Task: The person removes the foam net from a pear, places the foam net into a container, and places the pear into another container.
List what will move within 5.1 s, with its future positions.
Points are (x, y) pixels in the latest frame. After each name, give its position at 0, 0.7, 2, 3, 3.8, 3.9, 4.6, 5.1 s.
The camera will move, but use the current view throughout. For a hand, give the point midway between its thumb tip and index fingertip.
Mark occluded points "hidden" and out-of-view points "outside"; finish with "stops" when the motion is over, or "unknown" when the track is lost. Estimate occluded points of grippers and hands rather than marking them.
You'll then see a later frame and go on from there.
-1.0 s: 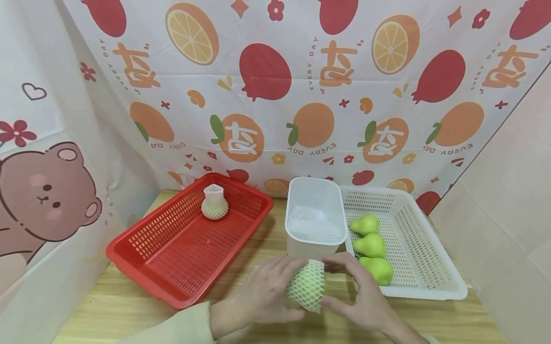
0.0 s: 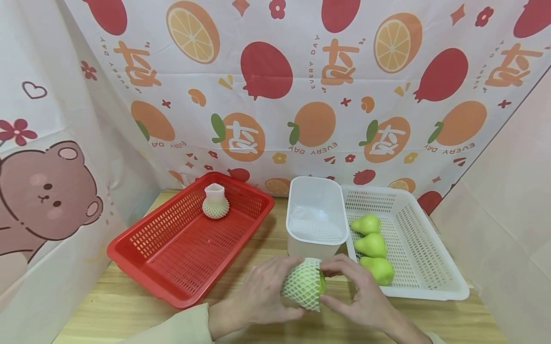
green pear: (307, 284) (310, 285) (325, 283) (354, 280) (371, 286) stops
white foam net: (303, 284) (306, 283) (305, 283) (302, 279) (315, 241) (320, 232) (326, 202) (323, 211)
left hand: (290, 286) (292, 289) (290, 287) (287, 281) (299, 242) (303, 235) (307, 206) (308, 201)
right hand: (304, 287) (298, 287) (314, 285) (345, 285) (363, 289) stops

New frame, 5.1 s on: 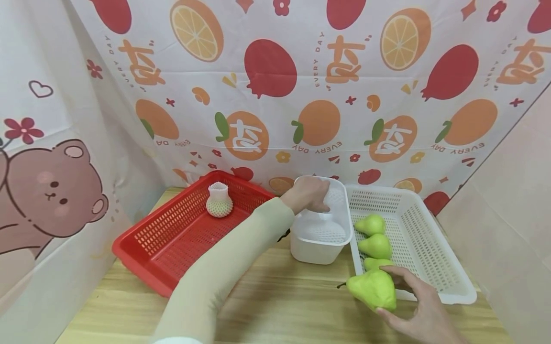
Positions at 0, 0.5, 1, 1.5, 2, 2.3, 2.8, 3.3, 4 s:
green pear: (374, 289) (372, 288) (377, 286) (389, 276) (399, 272) (407, 268) (416, 267) (421, 266) (425, 266)
white foam net: (325, 212) (317, 210) (312, 203) stops
left hand: (311, 201) (314, 202) (315, 199) (308, 204) (300, 220) (290, 231) (281, 249) (278, 259) (276, 262)
right hand: (364, 291) (363, 291) (369, 288) (380, 279) (391, 276) (397, 272) (404, 271) (411, 270) (414, 271)

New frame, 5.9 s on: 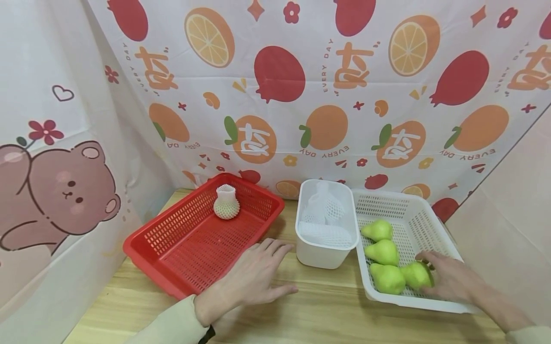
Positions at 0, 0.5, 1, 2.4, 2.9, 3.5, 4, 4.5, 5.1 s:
left hand: (281, 267) (281, 267) (274, 262) (219, 200) (208, 184) (211, 192) (209, 202) (209, 206) (214, 206)
right hand: (404, 279) (410, 267) (399, 263) (360, 286) (358, 287) (355, 289) stops

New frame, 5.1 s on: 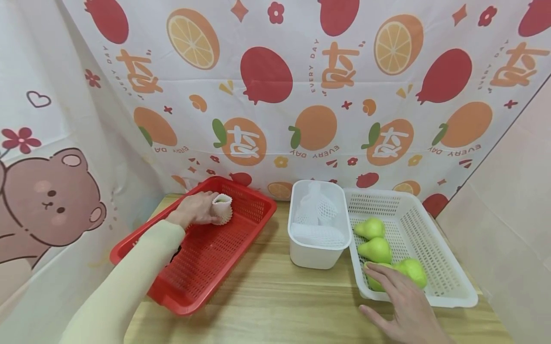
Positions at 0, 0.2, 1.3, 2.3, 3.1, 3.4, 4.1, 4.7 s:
pear wrapped in white foam net: (221, 210) (223, 210) (228, 210) (228, 212) (236, 209) (243, 212) (263, 227) (276, 249)
left hand: (204, 210) (207, 210) (210, 212) (209, 218) (215, 214) (220, 217) (241, 231) (253, 253)

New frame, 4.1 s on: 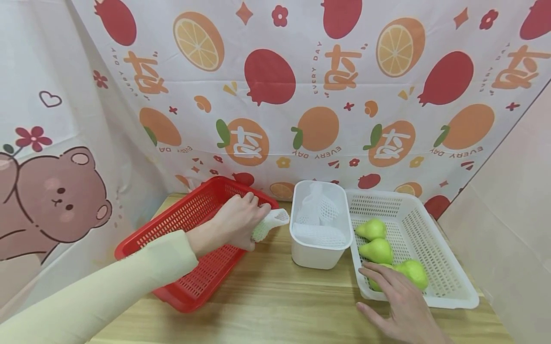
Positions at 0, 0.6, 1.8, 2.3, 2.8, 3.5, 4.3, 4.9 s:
pear wrapped in white foam net: (265, 226) (278, 248) (285, 292) (283, 303) (283, 304) (291, 293) (303, 290) (310, 287)
left hand: (243, 230) (256, 251) (258, 300) (256, 310) (257, 311) (265, 301) (285, 294) (293, 294)
right hand: (344, 289) (344, 290) (342, 293) (340, 292) (339, 292) (335, 293) (318, 289) (308, 287)

